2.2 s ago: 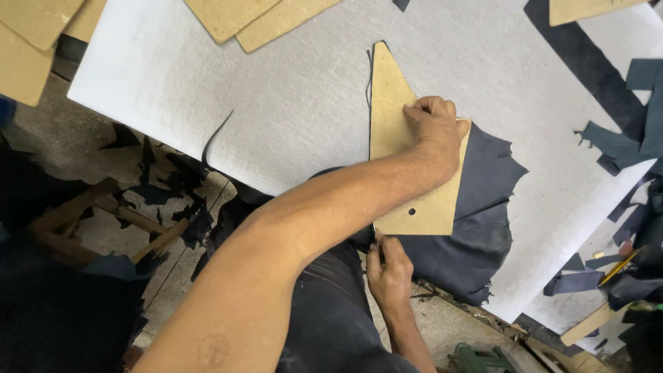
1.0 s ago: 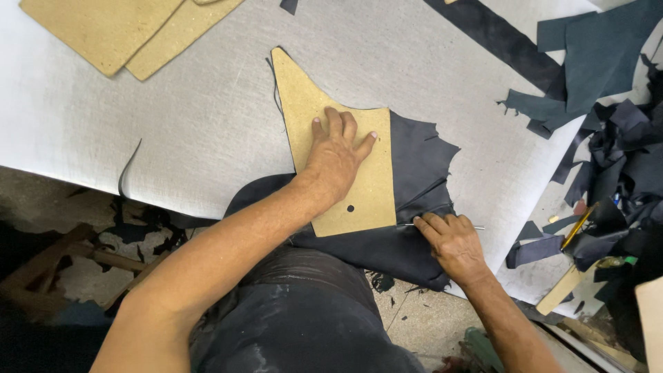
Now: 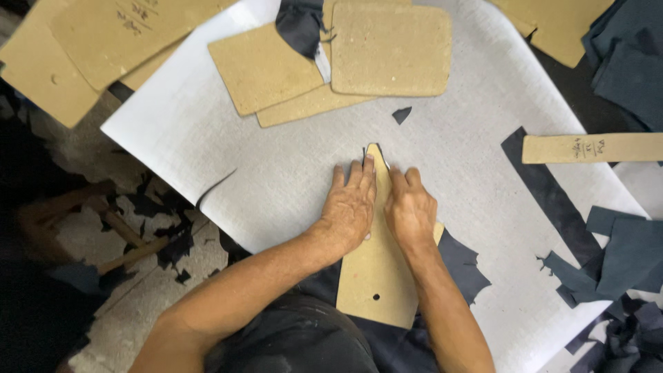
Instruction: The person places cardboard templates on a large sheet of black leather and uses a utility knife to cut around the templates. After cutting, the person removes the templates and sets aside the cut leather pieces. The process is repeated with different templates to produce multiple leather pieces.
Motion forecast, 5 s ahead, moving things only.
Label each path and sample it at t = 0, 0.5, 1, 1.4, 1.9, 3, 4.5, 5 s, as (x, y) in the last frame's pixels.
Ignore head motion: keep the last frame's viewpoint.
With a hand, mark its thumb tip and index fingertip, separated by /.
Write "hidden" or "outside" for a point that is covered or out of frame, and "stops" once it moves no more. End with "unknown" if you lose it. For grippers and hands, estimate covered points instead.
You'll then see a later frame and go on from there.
pointed cardboard template: (377, 259) (387, 269) (505, 354) outside stops
metal utility knife: (386, 165) (430, 306) (454, 350) outside stops
blue-grey leather panel: (630, 254) (630, 254) (630, 254) (630, 254) (661, 248) (388, 236) (404, 239) hidden
black cut leather panel: hidden hidden (385, 257) (385, 257) (391, 257) (363, 230) (445, 271) hidden
left hand: (365, 233)/(369, 173) (369, 259)/(371, 191) (371, 178)/(383, 129) (379, 165)/(377, 145) (375, 177)/(372, 158) (396, 191)/(396, 143) (401, 192)/(406, 181) unknown
right hand: (398, 185)/(392, 166) (412, 297)/(433, 296) (464, 345)/(472, 346) (450, 330)/(479, 332) (622, 267)/(656, 265) (365, 300)/(381, 281) (429, 274)/(445, 258) (453, 285)/(458, 281)

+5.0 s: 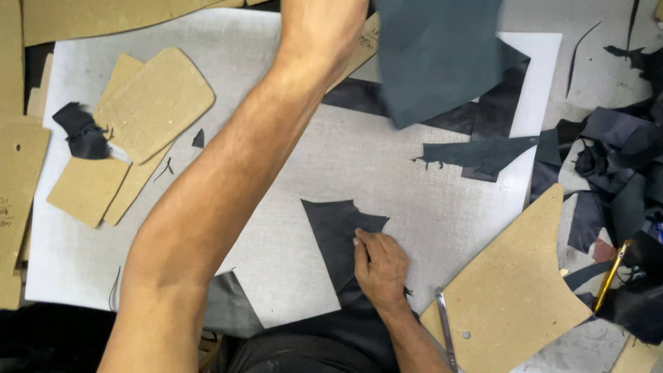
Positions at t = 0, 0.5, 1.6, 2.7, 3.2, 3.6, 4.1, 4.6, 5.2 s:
pointed cardboard template: (508, 290) (508, 290) (593, 297) outside stops
large black leather sheet: (350, 306) (350, 306) (350, 306) (357, 305) (162, 279) (232, 207) (242, 204) (245, 209) (247, 214)
right hand: (359, 238)/(358, 231) (356, 240)/(356, 234) (654, 326)/outside (358, 215)/(373, 199) (314, 324)/(311, 313) (375, 277)/(392, 287) (389, 240)/(401, 243) (398, 227)/(410, 233) (411, 219)/(418, 224)

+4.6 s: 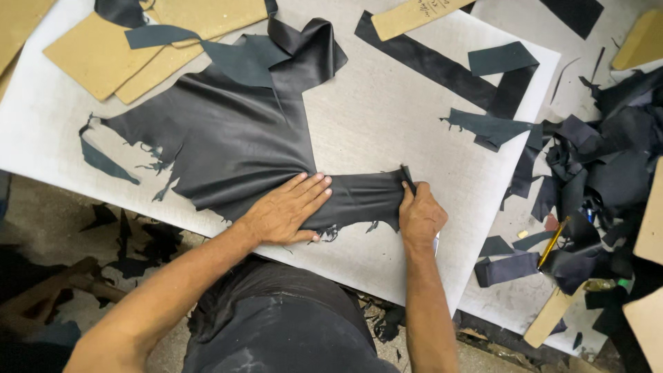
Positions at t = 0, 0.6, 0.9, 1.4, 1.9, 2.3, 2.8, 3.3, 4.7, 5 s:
large black leather sheet: (249, 145) (249, 152) (251, 142) (263, 152) (237, 206) (192, 183) (246, 231) (291, 262) (281, 175) (277, 192)
left hand: (321, 240)/(329, 189) (394, 264)/(410, 208) (338, 230)/(334, 179) (179, 128)/(153, 133) (130, 265)/(121, 264) (130, 225)/(133, 219) (157, 267)/(170, 254) (216, 224)/(230, 214) (183, 201)/(164, 186) (176, 195)/(154, 180)
right hand: (406, 184)/(414, 191) (420, 178)/(423, 185) (420, 179)/(428, 179) (421, 169)/(428, 174) (361, 291)/(368, 292) (183, 138)/(191, 112) (315, 197)/(327, 197) (402, 322)/(410, 328) (427, 243)/(444, 238) (419, 227)/(426, 224)

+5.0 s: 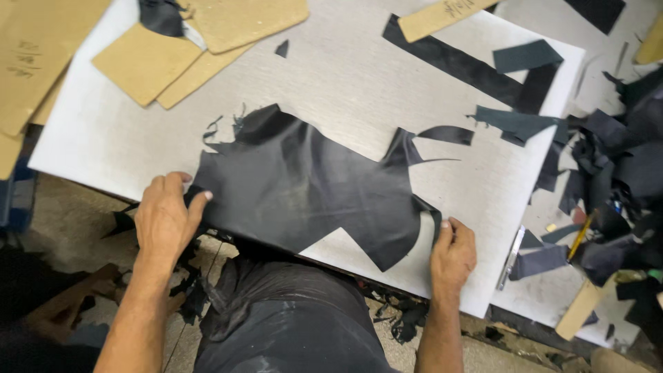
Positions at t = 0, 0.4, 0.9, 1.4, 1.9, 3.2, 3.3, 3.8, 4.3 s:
large black leather sheet: (306, 192) (316, 196) (301, 185) (319, 193) (323, 199) (317, 194) (315, 195) (308, 182) (317, 191)
left hand: (211, 196)/(191, 181) (286, 128)/(263, 117) (236, 79)/(223, 83) (274, 138)/(274, 109) (351, 185)/(333, 140) (279, 134)/(279, 124) (276, 126)/(276, 115) (252, 101)/(247, 80) (217, 87)/(229, 84)
right hand: (446, 224)/(453, 221) (425, 215)/(441, 211) (425, 214)/(438, 212) (464, 218)/(461, 209) (463, 219)/(465, 209) (305, 182)/(321, 155) (305, 183)/(323, 156) (302, 179)/(334, 150) (198, 128)/(236, 81)

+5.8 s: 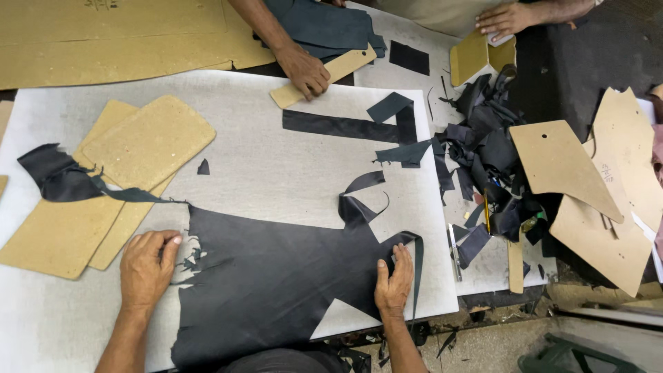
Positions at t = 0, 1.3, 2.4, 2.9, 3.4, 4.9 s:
long narrow cardboard template: (326, 75) (326, 75) (326, 75) (326, 75) (326, 75) (402, 125)
small oblong cardboard template with hole: (124, 228) (124, 228) (124, 228) (113, 223) (120, 201) (123, 212)
wide angular cardboard template: (60, 236) (60, 236) (60, 236) (60, 236) (12, 190) (22, 200)
left hand: (183, 230)/(179, 229) (185, 220)/(182, 224) (169, 229)/(169, 225) (160, 237)/(146, 229) (135, 219)/(94, 198) (136, 228)/(93, 216)
right hand: (381, 256)/(397, 242) (382, 270)/(371, 273) (376, 251)/(367, 257) unknown

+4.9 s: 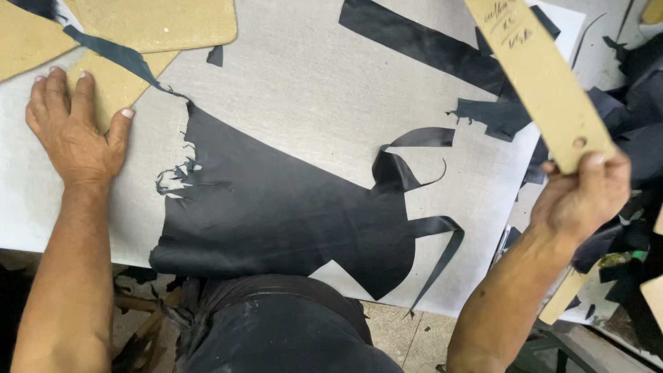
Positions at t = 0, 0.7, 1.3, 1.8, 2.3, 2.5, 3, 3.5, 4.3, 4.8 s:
metal utility knife: (496, 256) (496, 256) (496, 256) (496, 256) (496, 256) (496, 256) (508, 245) (502, 168) (249, 98) (237, 122)
long narrow cardboard template: (534, 67) (345, 163) (311, 164) (304, 164) (302, 163) (302, 161) (306, 158) (338, 162) (342, 175) (335, 170)
small oblong cardboard template with hole: (119, 81) (99, 90) stops
left hand: (133, 106)/(86, 75) (153, 136)/(153, 126) (264, 191)/(253, 149) (269, 200)/(266, 156) (273, 203)/(265, 156) (274, 201)/(265, 155) (280, 198)/(269, 151) (286, 202)/(277, 150) (292, 211)/(283, 157) (277, 215)/(276, 174)
right hand: (598, 147)/(593, 144) (402, 209)/(399, 210) (381, 203)/(382, 208) (378, 202)/(406, 194) (371, 218)/(380, 206) (371, 216)/(381, 203) (502, 254)/(510, 251) (491, 168)/(501, 151) (273, 88)/(253, 81) (262, 140)/(245, 121)

